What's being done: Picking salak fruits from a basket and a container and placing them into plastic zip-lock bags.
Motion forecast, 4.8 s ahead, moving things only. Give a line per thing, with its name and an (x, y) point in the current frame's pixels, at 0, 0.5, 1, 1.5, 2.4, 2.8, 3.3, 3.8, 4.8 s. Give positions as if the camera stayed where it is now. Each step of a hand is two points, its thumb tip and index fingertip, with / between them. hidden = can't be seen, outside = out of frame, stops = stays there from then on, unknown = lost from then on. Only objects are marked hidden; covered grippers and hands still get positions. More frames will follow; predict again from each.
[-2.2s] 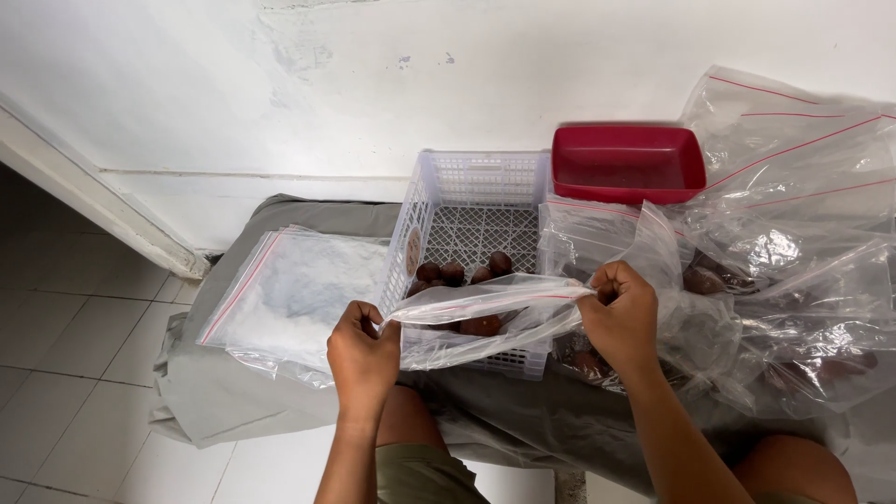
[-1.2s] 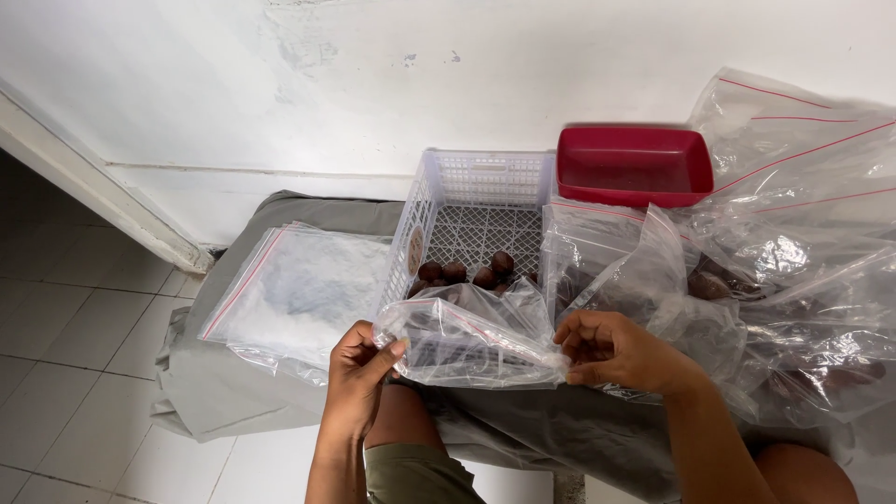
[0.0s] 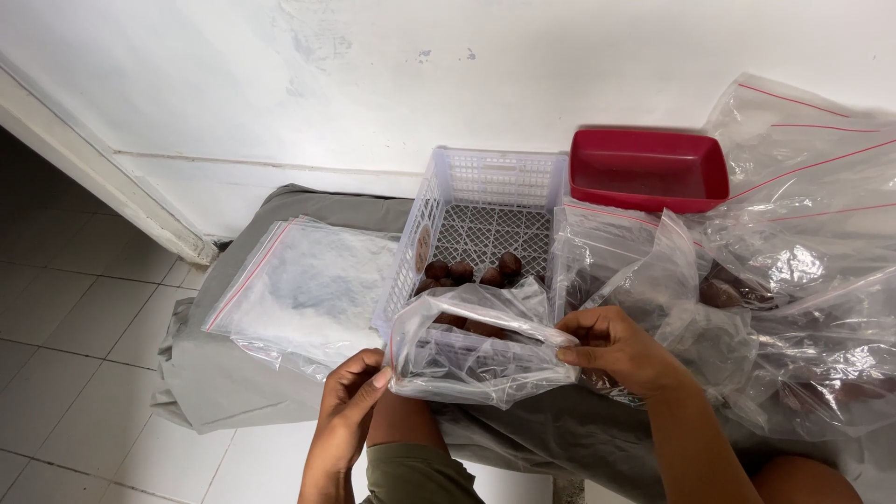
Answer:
clear zip-lock bag with salak fruits: (479, 340) (492, 329) (484, 343) (486, 349) (487, 342) (490, 339) (484, 339) (493, 326) (490, 329)
left hand: (389, 372)/(397, 370) (378, 375)/(367, 381) (408, 363)/(412, 382) (423, 394)/(402, 398) (428, 380)/(429, 379) (390, 370)/(397, 354) (387, 352)/(387, 342) (388, 344)/(384, 349) (382, 356)/(379, 349)
right hand: (556, 355)/(548, 352) (607, 311)/(623, 324) (592, 360)/(570, 322) (567, 346)/(569, 343) (572, 324)/(564, 323) (584, 332)/(596, 341) (575, 327)/(582, 335) (595, 292)/(590, 282) (585, 329)/(600, 308)

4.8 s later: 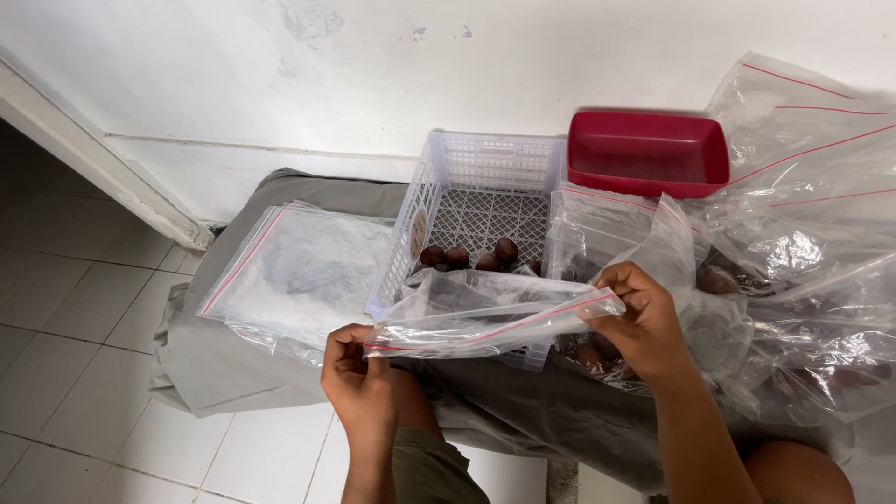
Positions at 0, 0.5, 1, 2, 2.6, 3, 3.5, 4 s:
clear zip-lock bag with salak fruits: (484, 314) (487, 316) (507, 306) (513, 321) (494, 331) (511, 310) (516, 310) (508, 334)
left hand: (376, 340)/(373, 334) (383, 335)/(379, 322) (400, 339)/(397, 334) (428, 367)/(424, 355) (387, 344)/(385, 353) (411, 373)/(422, 335) (410, 358)/(423, 357) (408, 357)/(405, 352)
right hand: (580, 314)/(596, 292) (588, 326)/(587, 313) (652, 319)/(648, 321) (626, 280)/(654, 320) (599, 325)/(598, 329) (626, 293)/(639, 291) (644, 289)/(649, 275) (626, 348)/(619, 337)

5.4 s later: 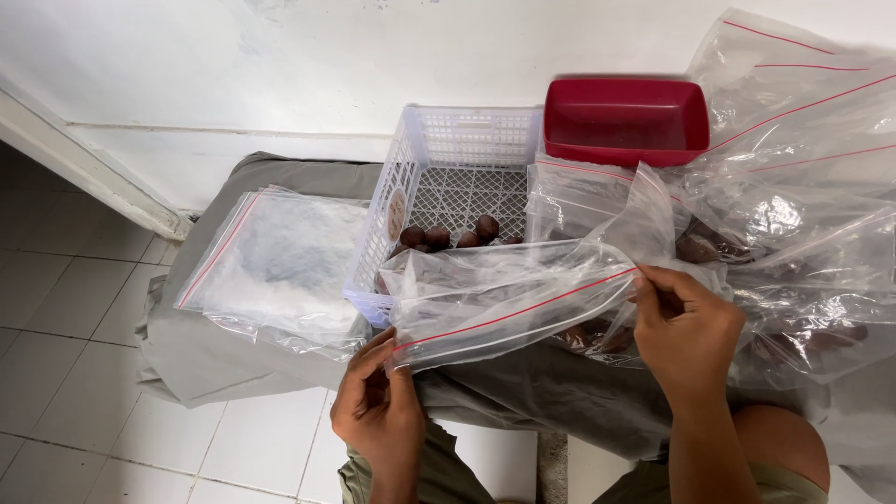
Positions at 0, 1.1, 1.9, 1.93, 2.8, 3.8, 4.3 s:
clear zip-lock bag with salak fruits: (501, 298) (505, 283) (510, 281) (511, 281) (495, 279) (475, 286) (469, 288)
left hand: (394, 356)/(396, 347) (420, 332)/(418, 336) (432, 340)/(421, 340) (433, 338)/(422, 340) (427, 329)/(430, 315) (445, 340)/(449, 345) (451, 337)/(465, 343)
right hand: (640, 278)/(641, 266) (441, 329)/(453, 329) (456, 319)/(449, 340) (453, 319)/(447, 340) (479, 310)/(465, 334) (490, 314)/(476, 337) (505, 317)/(498, 328)

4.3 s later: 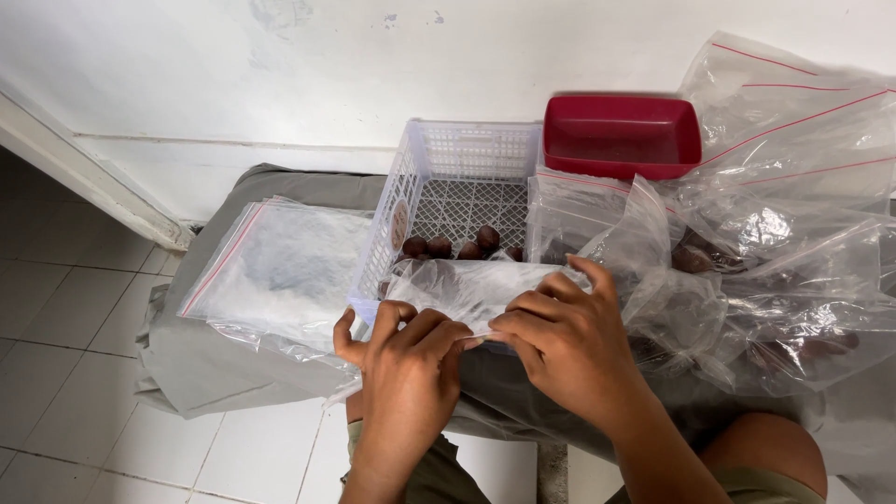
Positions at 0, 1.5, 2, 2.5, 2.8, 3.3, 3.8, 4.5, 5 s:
clear zip-lock bag with salak fruits: (469, 294) (459, 299) (463, 294) (466, 296) (469, 300) (468, 296) (467, 295) (475, 291) (487, 289)
left hand: (451, 341)/(465, 347) (477, 337)/(506, 341) (470, 333)/(499, 341) (449, 342)/(485, 337) (447, 328)/(463, 335) (470, 334)/(474, 335) (436, 343)/(455, 356) (427, 356)/(439, 370) (403, 355)/(432, 365)
right hand: (503, 322)/(497, 333) (527, 324)/(530, 327) (529, 317)/(525, 327) (523, 313)/(517, 333) (554, 305)/(532, 327) (516, 322)/(505, 341) (506, 325)/(491, 351) (484, 329)/(487, 342) (485, 331)/(473, 360)

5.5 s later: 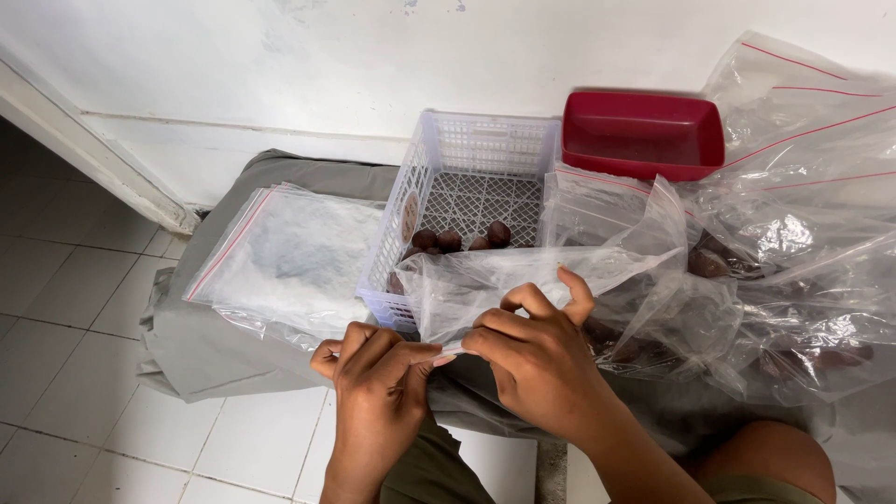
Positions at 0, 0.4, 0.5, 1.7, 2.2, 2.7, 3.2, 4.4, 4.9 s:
clear zip-lock bag with salak fruits: (504, 286) (504, 287) (504, 287) (496, 285) (482, 286) (486, 288) (484, 290) (459, 268) (454, 221)
left hand: (431, 346)/(441, 359) (423, 354)/(434, 373) (438, 358)/(439, 371) (433, 347)/(453, 343) (460, 338)/(482, 342) (449, 339)/(481, 342) (452, 326)/(478, 331) (337, 303)/(361, 289) (375, 244)/(382, 247)
right hand: (506, 333)/(476, 359) (474, 342)/(466, 367) (496, 342)/(471, 370) (527, 319)/(499, 342) (528, 317)/(498, 337) (530, 316)/(529, 328) (554, 303)/(547, 312) (534, 258)/(524, 255) (517, 209)/(517, 214)

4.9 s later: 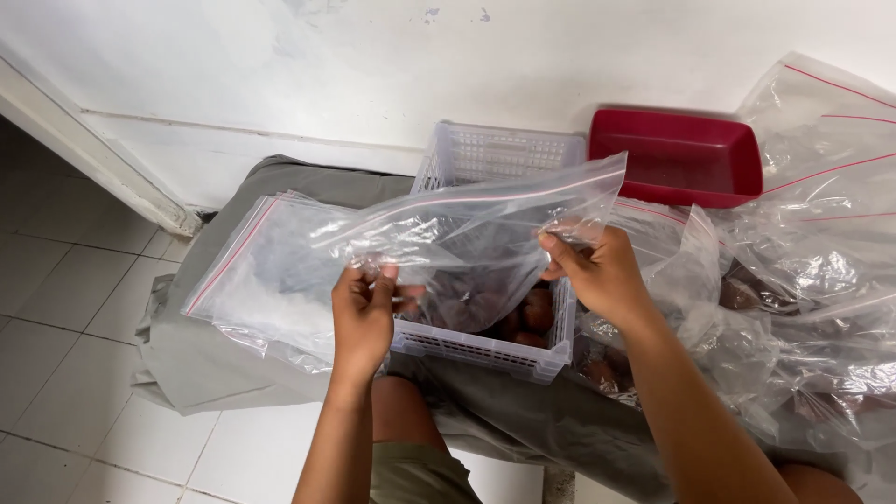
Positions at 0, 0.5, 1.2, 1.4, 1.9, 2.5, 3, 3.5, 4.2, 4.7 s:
clear zip-lock bag with salak fruits: (473, 245) (507, 123) (512, 119) (508, 118) (492, 124) stops
left hand: (388, 268)/(396, 270) (420, 111)/(428, 118) (438, 110)/(444, 115) (435, 115)/(434, 121) (476, 233)/(478, 209) (480, 273)/(468, 248) (469, 264)/(460, 255) (492, 277)/(467, 263) (500, 320)/(494, 284) (481, 277)/(476, 266)
right hand: (543, 237)/(542, 240) (596, 89)/(585, 102) (587, 107)/(585, 106) (588, 101)/(580, 100) (475, 230)/(472, 218) (477, 267)/(488, 242) (493, 298)/(482, 244) (486, 324)/(485, 316) (513, 300)/(511, 289) (505, 305)/(508, 292)

